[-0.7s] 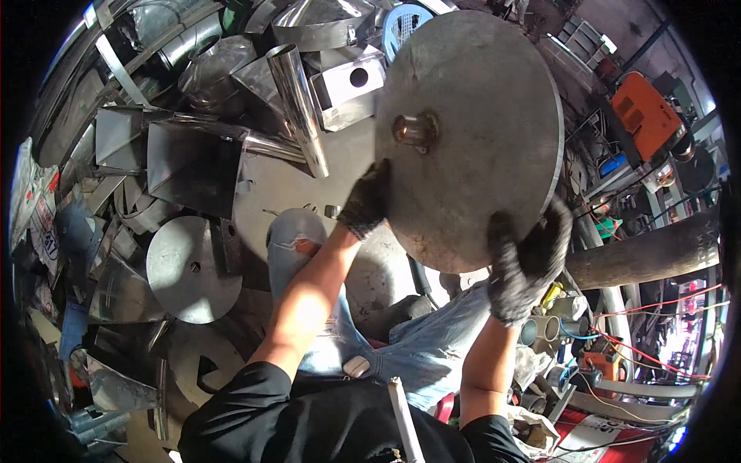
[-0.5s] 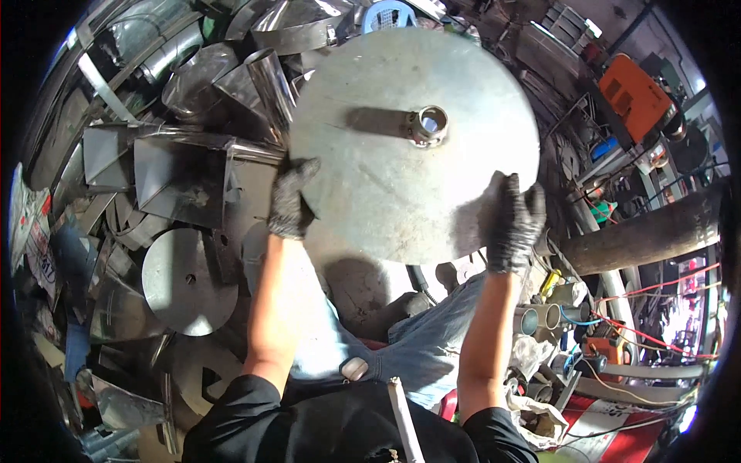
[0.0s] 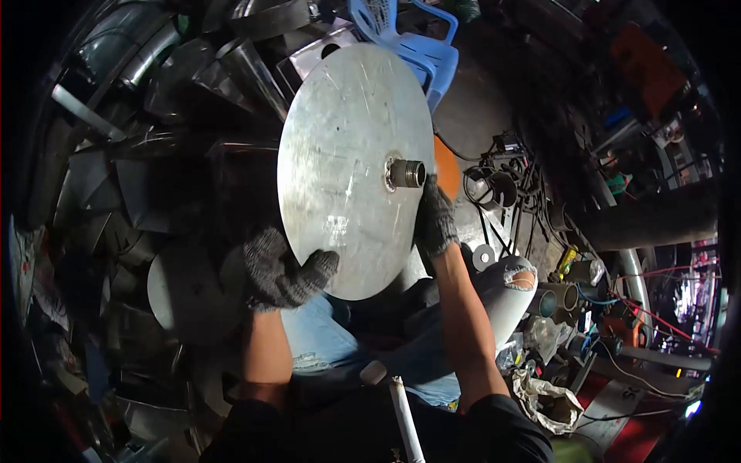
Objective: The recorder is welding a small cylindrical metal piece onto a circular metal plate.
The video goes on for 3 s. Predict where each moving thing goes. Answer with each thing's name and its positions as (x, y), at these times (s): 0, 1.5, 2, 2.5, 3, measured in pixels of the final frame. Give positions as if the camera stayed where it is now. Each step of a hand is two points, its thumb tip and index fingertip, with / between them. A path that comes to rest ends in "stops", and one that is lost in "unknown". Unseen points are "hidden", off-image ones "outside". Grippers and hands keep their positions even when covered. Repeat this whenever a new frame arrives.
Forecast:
round steel plate with welded pipe fitting: (357, 171) (347, 207) (340, 180) (348, 143) (333, 110)
left hand: (318, 249)/(306, 221) (350, 158)/(333, 155) (329, 162)/(322, 146) (341, 131)/(326, 113) (320, 80)/(309, 70)
right hand: (433, 177)/(416, 186) (561, 221)/(555, 218) (506, 307)/(503, 304) (479, 317)/(478, 311) (468, 346)/(467, 336)

